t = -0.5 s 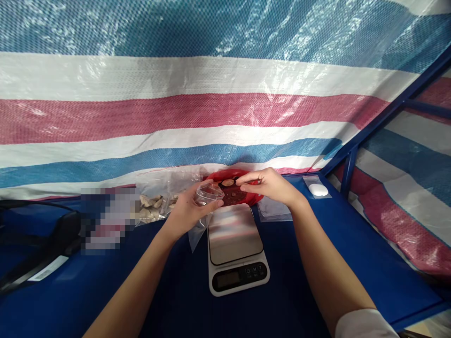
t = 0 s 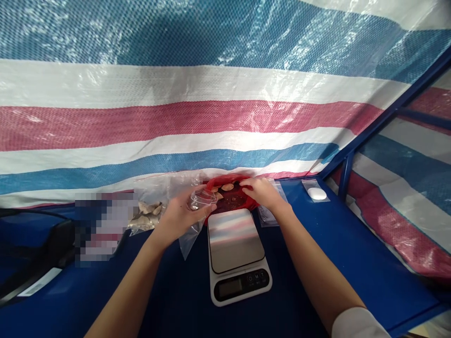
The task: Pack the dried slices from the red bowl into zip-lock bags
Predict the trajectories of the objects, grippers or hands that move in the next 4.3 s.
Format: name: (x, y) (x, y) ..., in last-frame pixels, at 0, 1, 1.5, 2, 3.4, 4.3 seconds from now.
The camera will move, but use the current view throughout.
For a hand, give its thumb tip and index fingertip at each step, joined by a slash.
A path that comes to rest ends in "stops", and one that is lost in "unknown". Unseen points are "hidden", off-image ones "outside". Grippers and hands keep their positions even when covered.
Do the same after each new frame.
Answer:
clear zip-lock bag: (195, 221) (196, 221) (197, 221) (200, 223) (204, 230) (190, 220)
tan dried slice: hidden hidden hidden (239, 187) (213, 207) hidden
left hand: (217, 205)/(210, 186) (219, 207)/(216, 188) (220, 206)/(216, 188) (222, 209)/(216, 188) (229, 216)/(226, 198) (212, 204)/(207, 188)
right hand: (245, 188)/(237, 186) (237, 182)/(233, 184) (237, 181)/(232, 183) (240, 187)/(232, 188) (216, 209)/(207, 208) (235, 194)/(227, 195)

